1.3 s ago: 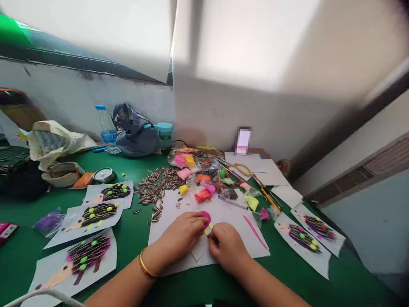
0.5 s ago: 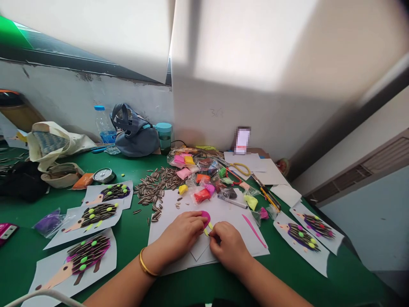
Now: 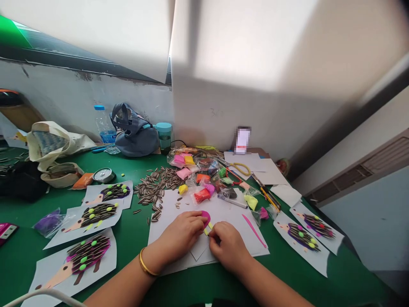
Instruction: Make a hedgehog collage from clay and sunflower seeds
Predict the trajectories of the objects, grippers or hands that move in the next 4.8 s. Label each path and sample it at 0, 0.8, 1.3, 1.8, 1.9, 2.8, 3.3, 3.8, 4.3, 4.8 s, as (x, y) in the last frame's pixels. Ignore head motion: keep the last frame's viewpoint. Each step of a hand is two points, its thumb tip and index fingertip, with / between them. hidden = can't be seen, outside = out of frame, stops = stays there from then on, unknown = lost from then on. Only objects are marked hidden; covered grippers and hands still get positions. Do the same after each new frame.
striped sunflower seed: hidden (219, 230) (218, 206) (216, 206) (216, 206) (216, 205) hidden hidden hidden hidden
left hand: (199, 232)/(211, 226) (191, 213)/(192, 215) (185, 205)/(189, 200) (188, 208)/(188, 205) (188, 208)/(189, 206) (180, 204)/(180, 206) (176, 206)/(178, 205) (167, 202)/(170, 202) (176, 197)/(177, 194) (173, 186)/(174, 183)
right hand: (215, 236)/(212, 239) (225, 233)/(220, 233) (223, 207)/(220, 207) (221, 206)/(217, 206) (221, 206)/(217, 206) (221, 206)/(218, 205) (220, 207)/(215, 207) (221, 204)/(218, 205) stops

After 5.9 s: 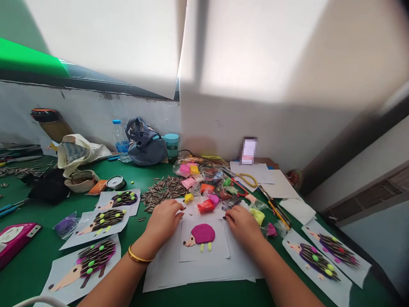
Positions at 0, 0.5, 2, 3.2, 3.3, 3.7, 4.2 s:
left hand: (181, 212)/(183, 211) (181, 213)/(184, 212) (192, 226)/(192, 227) (190, 227)/(195, 224) stops
right hand: (228, 213)/(226, 216) (237, 218)/(233, 219) (198, 228)/(195, 228) (200, 229)/(197, 230) stops

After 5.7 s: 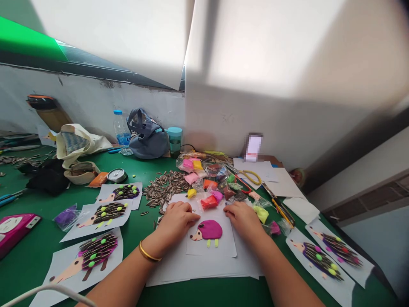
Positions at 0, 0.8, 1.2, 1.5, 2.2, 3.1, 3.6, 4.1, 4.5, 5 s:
left hand: (194, 221)/(201, 220) (195, 222)/(201, 220) (195, 222)/(201, 220) (195, 222)/(200, 219) (195, 222)/(201, 219) (191, 212)/(195, 211) (180, 191)/(180, 193) (179, 188)/(181, 190) (208, 223)/(210, 228) (196, 217)/(200, 217)
right hand: (228, 213)/(224, 212) (208, 228)/(204, 230) (205, 229)/(201, 230) (204, 229)/(201, 229) (209, 227)/(208, 227) (222, 211)/(219, 213) (221, 213)/(218, 215) (221, 214)/(218, 216) (214, 227)/(212, 227) (214, 230)/(211, 233)

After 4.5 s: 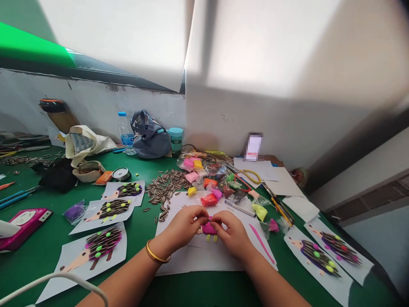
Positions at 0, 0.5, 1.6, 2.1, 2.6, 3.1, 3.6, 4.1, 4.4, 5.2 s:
striped sunflower seed: hidden hidden hidden hidden (177, 195) (209, 220) (208, 224) (207, 228) (207, 228) hidden
left hand: (207, 219)/(209, 223) (195, 214)/(200, 213) (195, 215)/(201, 216) (172, 199)/(170, 195) (173, 197)/(176, 192) (205, 223)/(210, 210) (203, 219)/(208, 210) (196, 214)/(201, 209) (197, 215)/(201, 211) (193, 211)/(196, 209)

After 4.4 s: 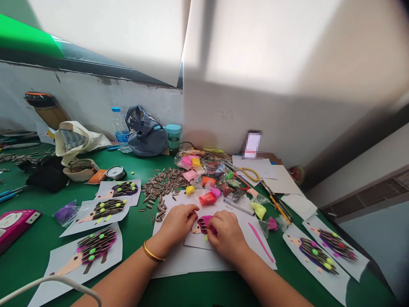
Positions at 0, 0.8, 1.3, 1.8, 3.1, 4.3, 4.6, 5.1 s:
left hand: (195, 215)/(199, 210) (191, 211)/(194, 208) (180, 199)/(181, 201) (200, 216)/(203, 215) (198, 223)/(206, 222) (193, 225)/(208, 223) (195, 222)/(207, 222) (177, 197)/(178, 196)
right hand: (211, 227)/(210, 230) (211, 227)/(213, 227) (215, 217)/(215, 221) (212, 218)/(210, 221) (211, 217)/(210, 219) (212, 217)/(209, 219) (212, 217)/(208, 219) (220, 214)/(212, 210)

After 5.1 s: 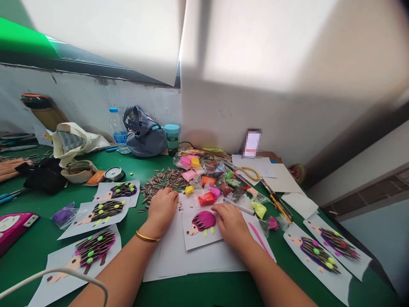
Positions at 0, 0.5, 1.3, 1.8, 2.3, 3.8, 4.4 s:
striped sunflower seed: hidden (178, 193) (212, 213) (211, 219) (208, 221) hidden hidden
left hand: (176, 197)/(177, 197) (173, 197)/(177, 190) (180, 211)/(196, 199) (189, 221)/(204, 209) (189, 221)/(204, 209) (179, 199)/(184, 194) (176, 195)/(176, 197)
right hand: (220, 215)/(211, 210) (225, 218)/(213, 208) (218, 214)/(214, 215) (216, 220)/(213, 222) (212, 221)/(210, 223) (217, 218)/(213, 220) (215, 218)/(212, 221)

